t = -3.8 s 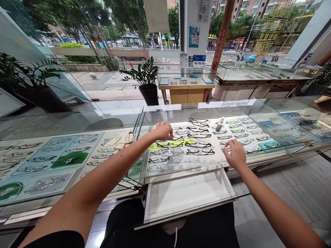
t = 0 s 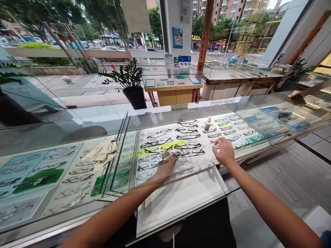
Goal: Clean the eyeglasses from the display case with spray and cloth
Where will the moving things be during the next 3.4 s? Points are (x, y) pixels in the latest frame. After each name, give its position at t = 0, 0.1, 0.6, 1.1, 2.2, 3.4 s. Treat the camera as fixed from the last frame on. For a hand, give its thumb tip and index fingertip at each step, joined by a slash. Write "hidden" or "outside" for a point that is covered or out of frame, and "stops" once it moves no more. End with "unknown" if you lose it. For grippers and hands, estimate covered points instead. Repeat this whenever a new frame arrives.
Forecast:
round wire-frame eyeglasses: (180, 156) (182, 162) (186, 196) (167, 135) (161, 120) (162, 125)
left hand: (178, 162)/(179, 160) (175, 167)/(178, 170) (177, 200)/(178, 206) (168, 139)/(165, 144) (159, 122)/(159, 124) (164, 128)/(163, 126)

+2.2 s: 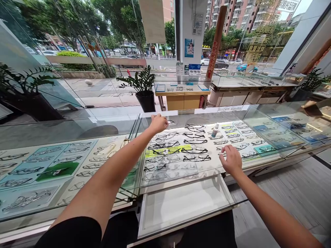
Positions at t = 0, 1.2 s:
left hand: (168, 125)/(168, 127) (173, 131)/(172, 129)

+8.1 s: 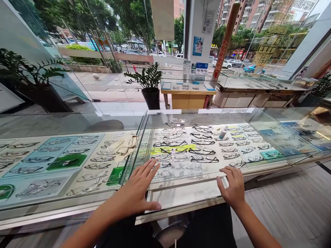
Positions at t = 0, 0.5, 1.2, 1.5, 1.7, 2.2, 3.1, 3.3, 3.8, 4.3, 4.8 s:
black thick-frame eyeglasses: (204, 159) (204, 159) (204, 159) (204, 159) (204, 159) (203, 156) (201, 151) stops
left hand: (160, 204)/(161, 164) (149, 189)/(146, 164) (144, 180)/(146, 162) (144, 180)/(146, 162) (145, 180)/(146, 162) (146, 179)/(146, 162) (147, 180)/(145, 162) (147, 180)/(146, 162) (145, 179)/(144, 163) stops
right hand: (220, 176)/(220, 171) (221, 163)/(221, 160) (215, 171)/(223, 151) (208, 166)/(206, 158) (206, 158)/(204, 159) (204, 153)/(204, 154) (204, 135)/(203, 136) (201, 135)/(202, 136) (199, 138)/(203, 136) (200, 140)/(203, 140) (199, 142)/(203, 139)

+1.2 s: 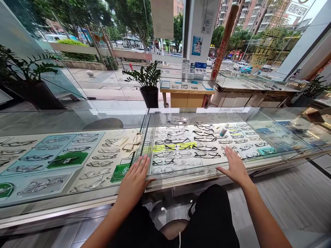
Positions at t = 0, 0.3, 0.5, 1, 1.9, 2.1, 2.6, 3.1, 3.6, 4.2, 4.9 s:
black thick-frame eyeglasses: (207, 155) (207, 155) (207, 155) (206, 151) (208, 146) stops
right hand: (217, 166)/(224, 148) (211, 161)/(209, 154) (208, 154)/(207, 155) (207, 149)/(206, 150) (206, 133)/(205, 134) (203, 133)/(204, 134) (201, 135)/(204, 134) (202, 138)/(205, 137) (201, 139)/(205, 136) (203, 136)/(205, 136) (182, 133)/(184, 133)

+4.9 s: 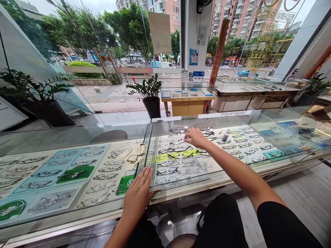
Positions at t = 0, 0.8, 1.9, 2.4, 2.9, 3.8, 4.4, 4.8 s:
black thick-frame eyeglasses: (209, 153) (209, 153) (209, 153) (209, 153) (209, 153) (207, 155) (207, 149) (171, 132)
left hand: (155, 185)/(154, 169) (155, 185)/(155, 170) (154, 186)/(155, 169) (156, 185)/(155, 169) (155, 185)/(155, 169) (157, 184)/(155, 168) (158, 189)/(155, 169) (172, 135)/(172, 140)
right hand: (184, 140)/(186, 141) (180, 148)/(182, 148) (181, 156)/(182, 155) (181, 151)/(183, 152) (181, 164)/(183, 163) (209, 152)/(209, 153) (209, 146)/(209, 148) (183, 132)/(181, 133)

